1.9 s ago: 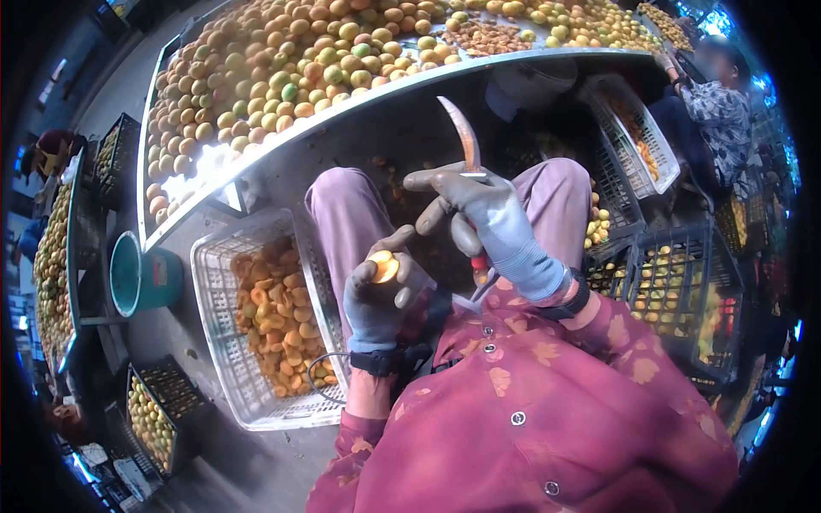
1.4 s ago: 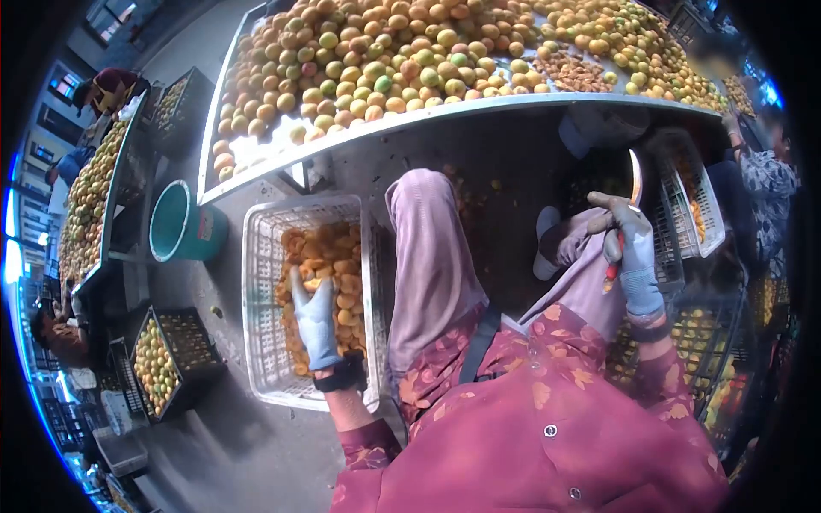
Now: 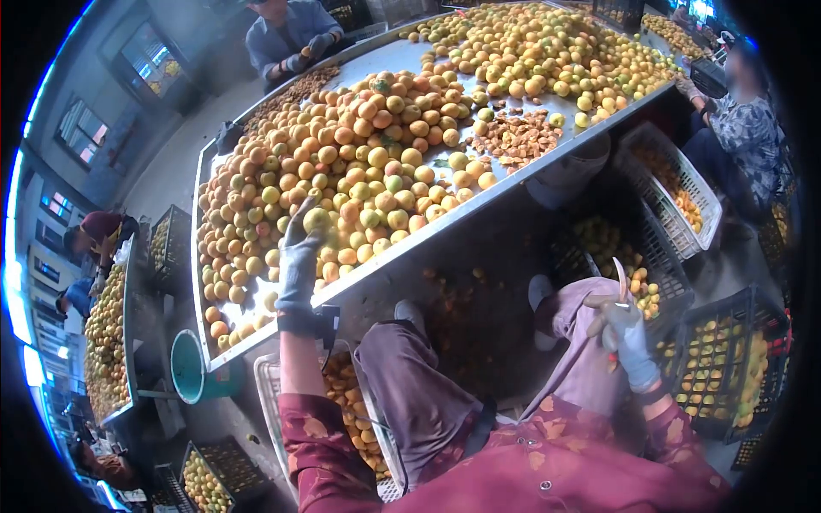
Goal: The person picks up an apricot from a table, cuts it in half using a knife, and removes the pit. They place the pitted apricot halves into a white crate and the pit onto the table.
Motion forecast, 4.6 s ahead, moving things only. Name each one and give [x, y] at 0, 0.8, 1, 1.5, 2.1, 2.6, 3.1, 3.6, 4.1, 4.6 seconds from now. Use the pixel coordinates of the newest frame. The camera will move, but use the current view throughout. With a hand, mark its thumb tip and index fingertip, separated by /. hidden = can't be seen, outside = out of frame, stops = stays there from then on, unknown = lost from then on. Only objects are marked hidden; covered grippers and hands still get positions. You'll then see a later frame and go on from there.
curved knife with red handle: [622, 305] [549, 388] [529, 406] [532, 405] [542, 405] [520, 427] [537, 412] [506, 419] [486, 404] [485, 402]
yellow-green apricot: [317, 222] [438, 380] [458, 399] [464, 391] [474, 411] [457, 398] [460, 404] [455, 409] [441, 407] [443, 407]
left hand: [319, 231]/[312, 200] [450, 404]/[426, 330] [473, 420]/[445, 355] [471, 405]/[459, 359] [480, 440]/[473, 366] [471, 416]/[446, 359] [478, 412]/[444, 367] [457, 427]/[445, 374] [455, 419]/[435, 373] [451, 421]/[439, 378]
right hand: [609, 301]/[593, 304] [539, 403]/[529, 391] [524, 431]/[519, 419] [527, 424]/[532, 409] [543, 422]/[534, 434] [522, 433]/[516, 413] [524, 426]/[516, 426] [493, 435]/[502, 426] [490, 418]/[488, 411] [483, 418]/[485, 409]

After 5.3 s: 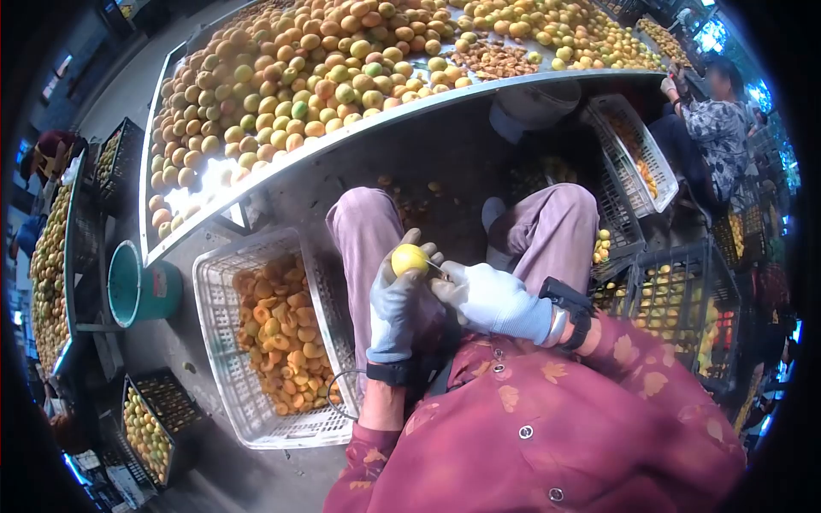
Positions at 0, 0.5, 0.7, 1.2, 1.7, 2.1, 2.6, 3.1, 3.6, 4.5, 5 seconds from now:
curved knife with red handle: [444, 273] [455, 269] [456, 271] [447, 276] [456, 280] [454, 280] [474, 274] [462, 235] [347, 203] [464, 286] [487, 268]
yellow-green apricot: [409, 262] [418, 258] [422, 263] [419, 263] [428, 270] [426, 273] [432, 286] [425, 291] [367, 302] [392, 295] [396, 293]
orange-yellow apricot half: hidden hidden hidden hidden hidden hidden [453, 260] [431, 260] [310, 244] hidden hidden
left hand: [420, 268]/[415, 235] [438, 268]/[414, 236] [438, 266]/[422, 237] [406, 253]/[441, 257] [417, 253]/[446, 263] [412, 261]/[444, 264] [433, 288]/[440, 256] [436, 300]/[424, 260] [375, 308]/[357, 272] [408, 299]/[383, 263] [415, 296]/[392, 263]
right hand: [443, 297]/[437, 284] [450, 279]/[455, 270] [459, 287]/[459, 272] [442, 288]/[450, 282] [447, 287]/[452, 274] [444, 289]/[443, 275] [466, 288]/[463, 301] [442, 248]/[428, 243] [322, 234]/[310, 221] [416, 303]/[407, 285] [442, 281]/[428, 273]

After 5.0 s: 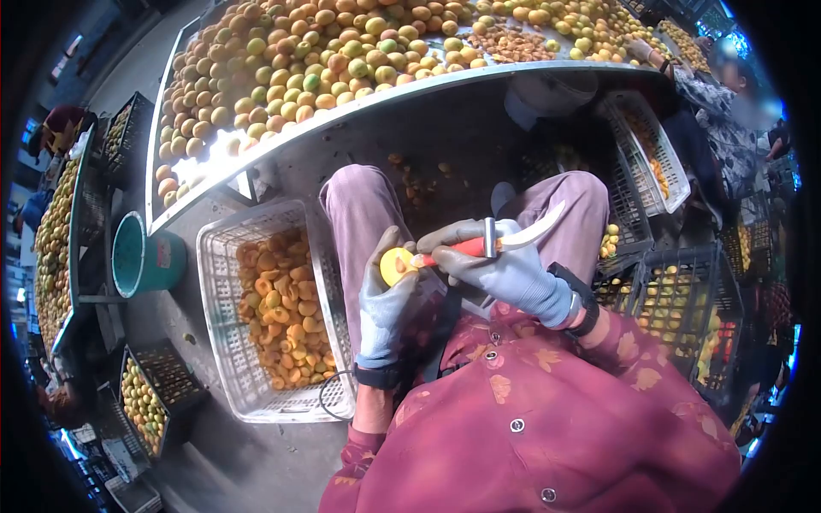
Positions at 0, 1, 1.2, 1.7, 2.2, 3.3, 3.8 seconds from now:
curved knife with red handle: [491, 245] [480, 236] [482, 240] [465, 231] [491, 239] [490, 243] [491, 233]
yellow-green apricot: [398, 267] [416, 269] [414, 269] [416, 272] [406, 278] [401, 272] [398, 273]
left hand: [417, 271]/[395, 236] [435, 276]/[414, 239] [430, 276]/[413, 238] [426, 283]/[417, 244] [412, 278]/[411, 247] [378, 259]/[401, 239] [376, 255]/[402, 241]
right hand: [445, 255]/[430, 246] [442, 257]/[439, 252] [440, 248]/[436, 249] [431, 249]/[436, 252] [446, 260]/[430, 262] [454, 242]/[429, 247] [456, 235]/[433, 243]

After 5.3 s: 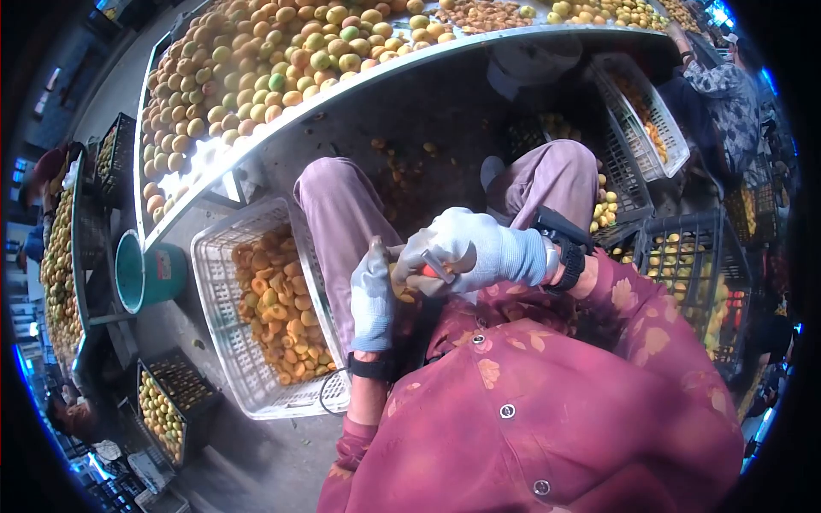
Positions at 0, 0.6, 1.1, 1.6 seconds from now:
curved knife with red handle: [436, 265] [453, 231] [474, 222] [482, 225]
right hand: [418, 288]/[403, 274] [423, 275]/[409, 278] [439, 242]/[420, 248] [445, 238]/[425, 245]

